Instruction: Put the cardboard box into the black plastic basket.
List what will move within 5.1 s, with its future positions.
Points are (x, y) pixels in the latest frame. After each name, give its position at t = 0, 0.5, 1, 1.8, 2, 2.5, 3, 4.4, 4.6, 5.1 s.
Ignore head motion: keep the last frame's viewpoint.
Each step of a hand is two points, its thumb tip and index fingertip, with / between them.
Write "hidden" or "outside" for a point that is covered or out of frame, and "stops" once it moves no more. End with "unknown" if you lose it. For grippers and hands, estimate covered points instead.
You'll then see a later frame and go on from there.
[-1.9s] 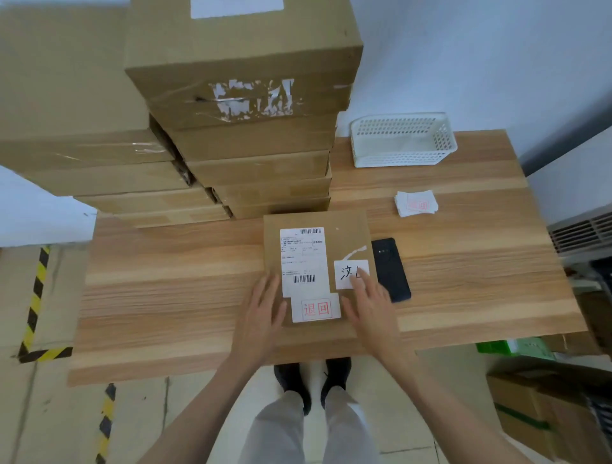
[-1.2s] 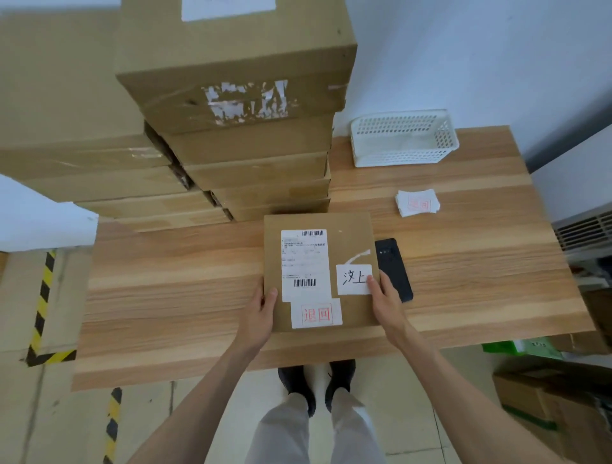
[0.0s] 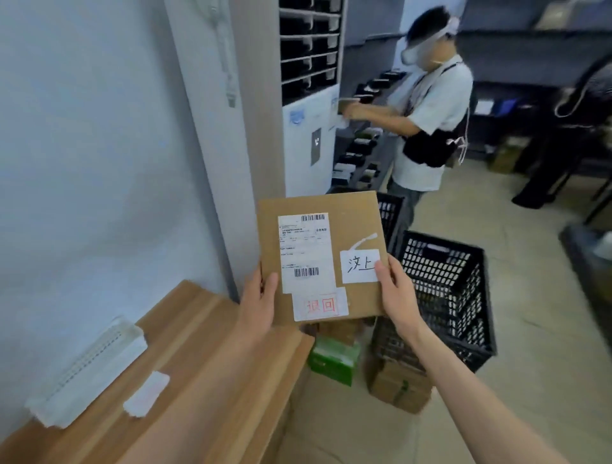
cardboard box marked 汶上: (323, 256) (460, 216) (461, 234) (449, 294) (441, 303) (426, 326) (419, 337) (467, 281) hidden hidden
left hand: (275, 273)/(275, 258) (401, 215)/(400, 197) (418, 225)/(414, 215) (426, 278)/(418, 268) (418, 285)/(413, 277) (409, 303)/(400, 297) (404, 313)/(392, 308) (294, 227)/(274, 221) (206, 310)/(177, 300) unknown
right hand: (378, 261)/(375, 254) (513, 240)/(506, 237) (510, 253)/(509, 250) (493, 299)/(491, 298) (482, 307)/(478, 309) (464, 322)/(466, 327) (454, 332)/(452, 335) (323, 215)/(334, 218) (249, 275)/(250, 269) outside

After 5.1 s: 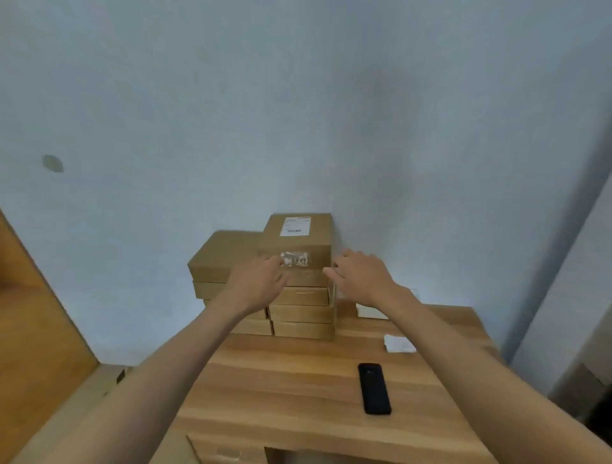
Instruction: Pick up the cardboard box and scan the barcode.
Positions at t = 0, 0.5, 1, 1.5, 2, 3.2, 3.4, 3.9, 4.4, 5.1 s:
cardboard box marked 济宁: (225, 256) (225, 256) (225, 256) (225, 250) (219, 258) (222, 330) (245, 338) (279, 351) (279, 357) (287, 372)
left hand: (288, 269)/(285, 261) (221, 250)/(220, 244) (195, 256)/(194, 255) (198, 257)/(194, 265) (188, 265)/(187, 266) (188, 354)/(183, 347) (208, 355)/(205, 351) (248, 344)/(250, 340) (252, 360)/(251, 349) (260, 356)/(260, 356)
right hand: (326, 264)/(341, 276) (251, 246)/(264, 255) (229, 255)/(237, 263) (240, 260)/(253, 262) (234, 267)/(248, 273) (252, 344)/(264, 340) (272, 352)/(283, 346) (304, 361)/(313, 348) (302, 344)/(318, 349) (314, 371)/(319, 360)

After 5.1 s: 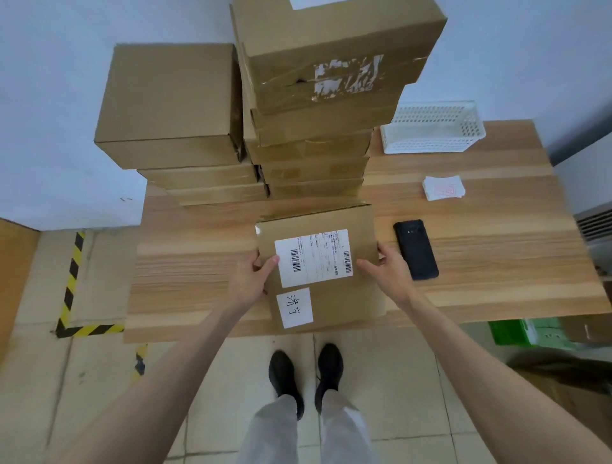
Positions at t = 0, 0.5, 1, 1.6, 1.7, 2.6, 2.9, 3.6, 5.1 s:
cardboard box marked 济宁: (320, 268) (318, 267) (321, 267) (321, 256) (323, 257) (335, 251) stops
black handheld scanner phone: (416, 249) (416, 249) (416, 249) (416, 249) (416, 249) (415, 242) (418, 243) (383, 263) (420, 245)
left hand: (277, 256)/(276, 254) (275, 251)/(260, 245) (279, 238)/(269, 222) (283, 275)/(274, 262) (286, 277)/(278, 262) (299, 278)/(287, 262) (300, 278)/(290, 261) (301, 276)/(292, 261) (299, 278)/(287, 264)
right hand: (361, 263)/(363, 245) (352, 254)/(369, 240) (351, 295)/(357, 297) (357, 248)/(358, 237) (366, 239)/(377, 236) (398, 247)/(430, 249) (409, 233)/(424, 244) (370, 242)/(371, 267) (406, 248)/(429, 247)

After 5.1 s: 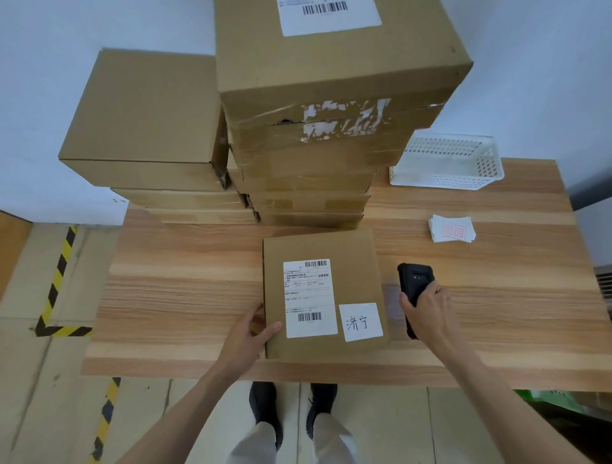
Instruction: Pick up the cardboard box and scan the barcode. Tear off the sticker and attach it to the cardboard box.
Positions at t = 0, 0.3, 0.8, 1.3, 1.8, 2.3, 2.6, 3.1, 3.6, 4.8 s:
white sticker with red stamp: hidden hidden hidden hidden (453, 230) (453, 230) (452, 229) (453, 229) (469, 250) (503, 247)
left hand: (280, 323)/(269, 303) (276, 324)/(267, 302) (277, 323)/(271, 302) (282, 317)/(271, 292) (329, 268)/(321, 265) (435, 230)/(429, 232) (436, 226)/(432, 228) (437, 228)/(441, 232) (446, 255)/(449, 256) (502, 257)/(501, 256)
right hand: (403, 299)/(429, 301) (393, 316)/(425, 305) (397, 308)/(425, 301) (372, 305)/(372, 295) (457, 255)/(458, 262) (472, 239)/(476, 249) (460, 237)/(469, 244) (474, 237)/(472, 242) (493, 257)/(482, 261) (519, 244)/(500, 260)

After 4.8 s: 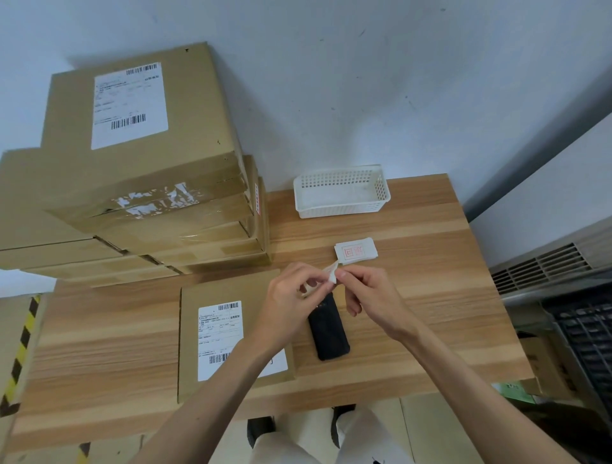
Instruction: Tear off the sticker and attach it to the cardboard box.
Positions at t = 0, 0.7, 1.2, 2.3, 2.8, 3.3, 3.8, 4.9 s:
white sticker with red stamp: (331, 275) (329, 299) (337, 297) (340, 296) (341, 298) (341, 297) (333, 279) (283, 244)
left hand: (330, 284)/(329, 283) (330, 288)/(335, 295) (330, 293)/(340, 301) (335, 300)/(342, 299) (336, 300)/(343, 299) (337, 299)/(346, 300) (337, 294)/(341, 296) (262, 250)/(266, 250)
right hand: (339, 271)/(330, 287) (340, 284)/(337, 296) (340, 292)/(339, 301) (345, 297)/(337, 304) (346, 298)/(337, 302) (343, 298)/(335, 304) (343, 288)/(339, 297) (364, 215)/(361, 220)

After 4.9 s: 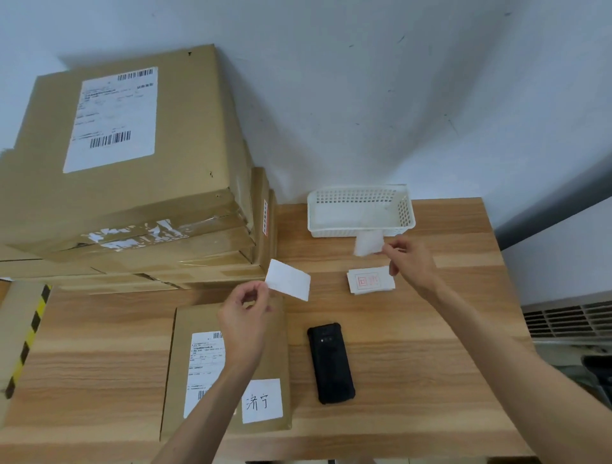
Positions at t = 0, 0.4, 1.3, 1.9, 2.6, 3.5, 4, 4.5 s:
white sticker with red stamp: (288, 279) (282, 288) (301, 283) (303, 289) (216, 350) (198, 433) (214, 395) (243, 318)
translucent sticker backing paper: (369, 242) (366, 214) stops
left hand: (263, 285)/(268, 286) (273, 295)/(278, 296) (294, 290)/(298, 289) (299, 303)/(301, 305) (196, 349)/(202, 357) (174, 435)/(174, 439) (191, 396)/(191, 399) (221, 319)/(225, 321)
right hand: (384, 248)/(381, 254) (383, 206)/(379, 212) (387, 211)/(388, 216) (298, 288)/(299, 297) (235, 349)/(227, 356) (229, 434)/(227, 438) (242, 396)/(238, 406) (266, 315)/(268, 321)

